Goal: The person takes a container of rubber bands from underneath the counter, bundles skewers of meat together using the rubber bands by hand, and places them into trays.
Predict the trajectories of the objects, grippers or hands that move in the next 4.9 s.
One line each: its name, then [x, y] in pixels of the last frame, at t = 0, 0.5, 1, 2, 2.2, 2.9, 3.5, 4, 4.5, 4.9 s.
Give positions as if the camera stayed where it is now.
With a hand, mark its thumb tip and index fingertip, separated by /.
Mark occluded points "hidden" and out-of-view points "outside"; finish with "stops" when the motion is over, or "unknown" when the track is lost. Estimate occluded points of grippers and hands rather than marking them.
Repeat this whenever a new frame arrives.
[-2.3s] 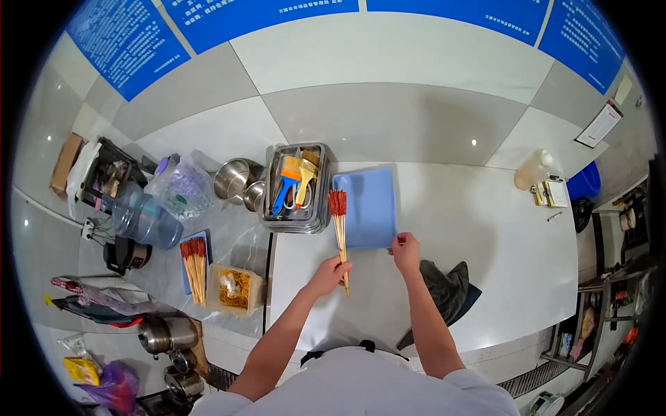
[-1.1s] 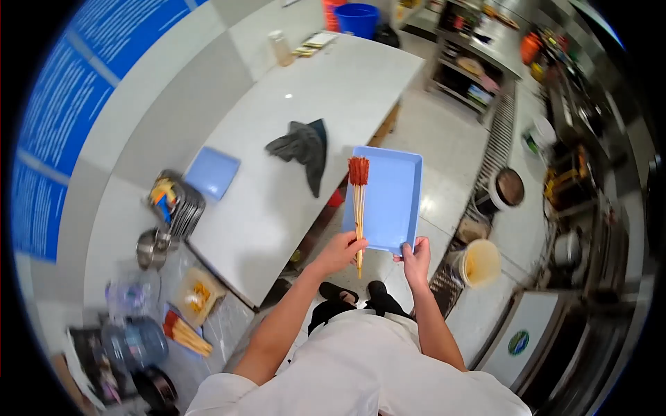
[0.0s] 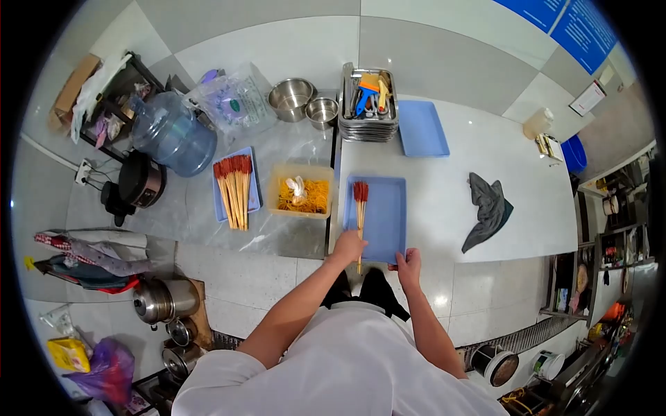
blue plastic tray: [376, 218] [373, 202] stops
bundle of meat skewers: [360, 220] [363, 207] [363, 207] [363, 207] [380, 209] [368, 208] [361, 201] stops
bundle of meat skewers: hidden hidden [239, 186] [351, 183] [365, 204] [356, 205] [351, 200] stops
bundle of meat skewers: hidden hidden hidden hidden hidden hidden hidden [225, 184] [227, 183] [214, 172]
left hand: [366, 244]/[357, 243] [324, 211]/[322, 211] [245, 202]/[240, 204] [353, 214]/[351, 213] [369, 225]/[366, 226] [361, 228]/[357, 231] [270, 204]/[272, 204] [241, 209]/[232, 210] [236, 202]/[229, 205] [218, 189]/[220, 193]
right hand: [398, 254]/[403, 252] [403, 235]/[409, 231] [364, 200]/[365, 199] [355, 222]/[355, 218] [381, 234]/[381, 231] [369, 231]/[371, 228] [300, 198]/[301, 198] [249, 208]/[250, 208] [243, 209]/[245, 210] [241, 192]/[242, 193]

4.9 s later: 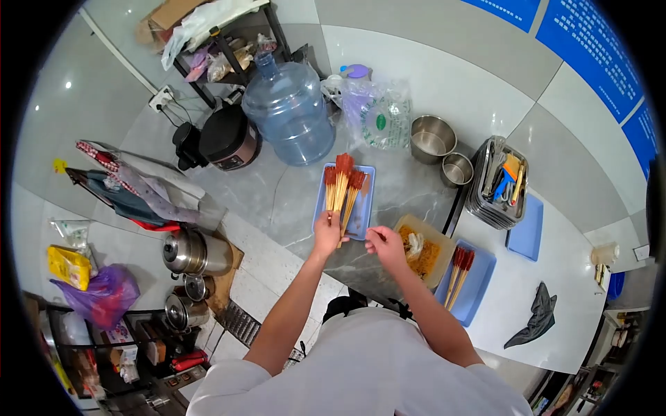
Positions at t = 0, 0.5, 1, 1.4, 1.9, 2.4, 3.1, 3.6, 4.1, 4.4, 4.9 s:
bundle of meat skewers: [340, 191] [366, 203] [397, 216] [396, 220] [384, 214] [398, 215] stops
bundle of meat skewers: hidden hidden hidden hidden [411, 207] [420, 210] [415, 212] [423, 214] [419, 219] stops
left hand: [339, 212]/[337, 215] [370, 228]/[374, 232] [394, 234]/[397, 243] [394, 237]/[397, 246] [387, 229]/[392, 238] [397, 234]/[400, 242] [393, 230]/[403, 242] [399, 231]/[402, 239] stops
right hand: [369, 233]/[367, 232] [377, 216]/[372, 214] [402, 229]/[398, 228] [402, 233]/[399, 232] [403, 225]/[401, 225] [407, 223]/[405, 225] [405, 221]/[404, 223] [414, 220]/[413, 224] stops

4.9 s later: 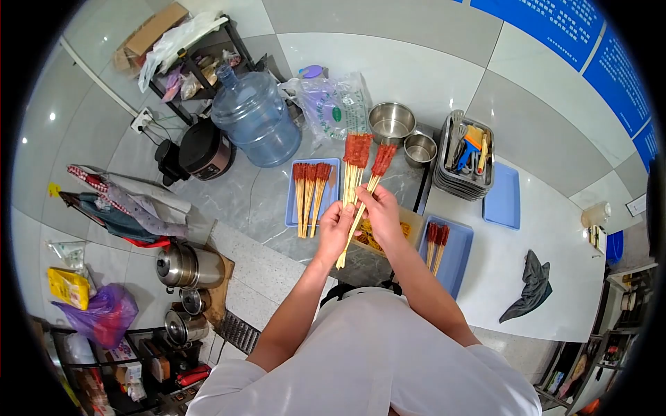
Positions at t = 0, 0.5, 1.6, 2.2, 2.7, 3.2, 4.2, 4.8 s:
bundle of meat skewers: [352, 187] [349, 187] [354, 187] [352, 187] [352, 185] [328, 191] [311, 186] [330, 192]
bundle of meat skewers: [369, 191] [370, 189] [371, 193] [371, 192] [371, 192] [366, 194] [341, 180] [380, 157]
left hand: [350, 205]/[356, 211] [351, 202]/[360, 210] [354, 207]/[359, 214] [350, 202]/[361, 212] [354, 203]/[356, 207] [333, 198]/[338, 208] [322, 213]/[325, 216] [330, 224]/[335, 228]
right hand: [360, 188]/[359, 192] [361, 186]/[360, 189] [363, 188]/[360, 190] [359, 187]/[359, 188] [358, 187]/[357, 187] [358, 190]/[356, 192] [338, 176]/[333, 187] [382, 153]/[377, 164]

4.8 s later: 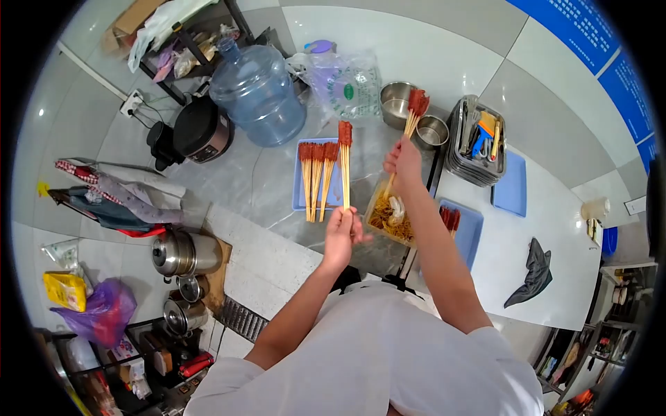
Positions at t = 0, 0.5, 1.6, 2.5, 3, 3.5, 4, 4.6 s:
bundle of meat skewers: [346, 175] [328, 143] [427, 179] [453, 249] [468, 245] stops
bundle of meat skewers: [404, 140] [391, 169] [473, 225] [489, 261] [471, 245] [404, 197] [373, 198] [372, 196]
left hand: [351, 211]/[356, 215] [349, 171]/[355, 170] [441, 239]/[444, 239] [452, 289]/[446, 290] [474, 257]/[475, 256] [423, 230]/[428, 227] [405, 221]/[408, 220] [392, 224]/[395, 226]
right hand: [406, 136]/[400, 148] [388, 178]/[379, 194] [470, 236]/[460, 248] [488, 268]/[480, 279] [482, 251]/[464, 267] [427, 237]/[419, 247] [421, 216]/[416, 220] [411, 206]/[412, 207]

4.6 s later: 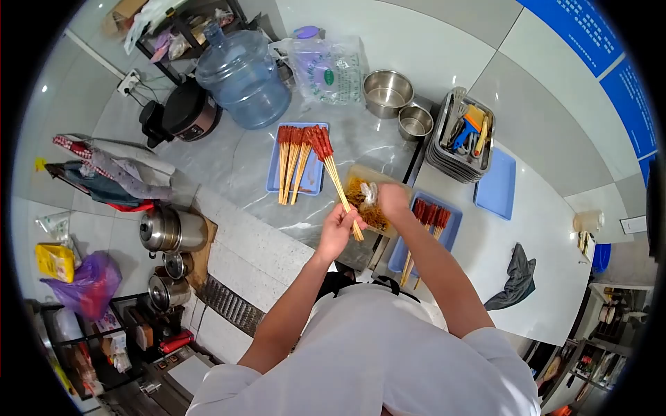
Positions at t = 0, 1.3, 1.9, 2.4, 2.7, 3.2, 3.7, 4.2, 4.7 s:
bundle of meat skewers: [335, 180] [378, 158] [387, 162] [401, 161] [408, 162] [407, 147] [383, 131] [361, 145] [352, 152]
small rubber band: hidden [392, 201] [407, 202] [415, 201] [417, 202] [418, 203] [419, 203] [435, 188] [429, 192]
left hand: [354, 211]/[357, 213] [388, 190]/[393, 193] [397, 191]/[402, 194] [406, 195]/[416, 200] [414, 196]/[424, 198] [415, 173]/[424, 188] [396, 148]/[410, 163] [403, 160]/[406, 162] [394, 165]/[396, 166]
right hand: [383, 196]/[384, 196] [399, 208]/[397, 209] [415, 199]/[408, 205] [421, 200]/[415, 201] [423, 199]/[417, 199] [454, 214]/[442, 191] [417, 207]/[420, 186] [459, 180]/[454, 166] [439, 199]/[435, 179]

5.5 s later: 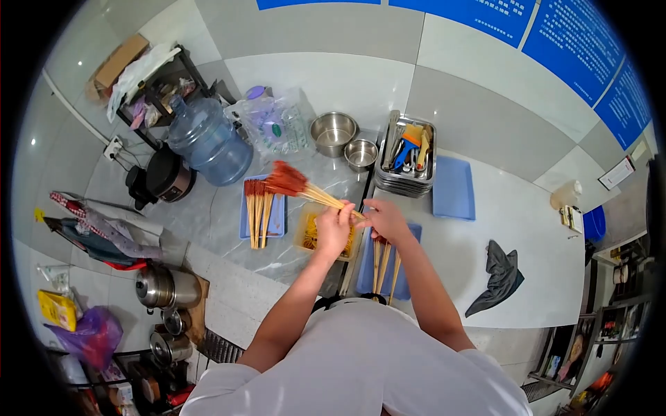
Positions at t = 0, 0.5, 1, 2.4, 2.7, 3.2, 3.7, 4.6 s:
bundle of meat skewers: [317, 196] [319, 198] [392, 219] [406, 258] [402, 261] stops
bundle of meat skewers: hidden hidden [267, 209] [267, 209] [267, 209] [267, 209] [267, 209] [261, 185]
left hand: [350, 206]/[349, 205] [342, 202]/[350, 207] [397, 257]/[394, 261] [396, 288]/[394, 283] [354, 289]/[355, 287] [280, 242]/[282, 243] [265, 233]/[264, 234] [243, 200]/[247, 198]
right hand: [370, 213]/[365, 206] [393, 212]/[386, 216] [390, 270]/[389, 270] [399, 292]/[403, 290] [367, 284]/[368, 284] [302, 238]/[302, 238] [277, 221]/[277, 221] [244, 192]/[246, 192]

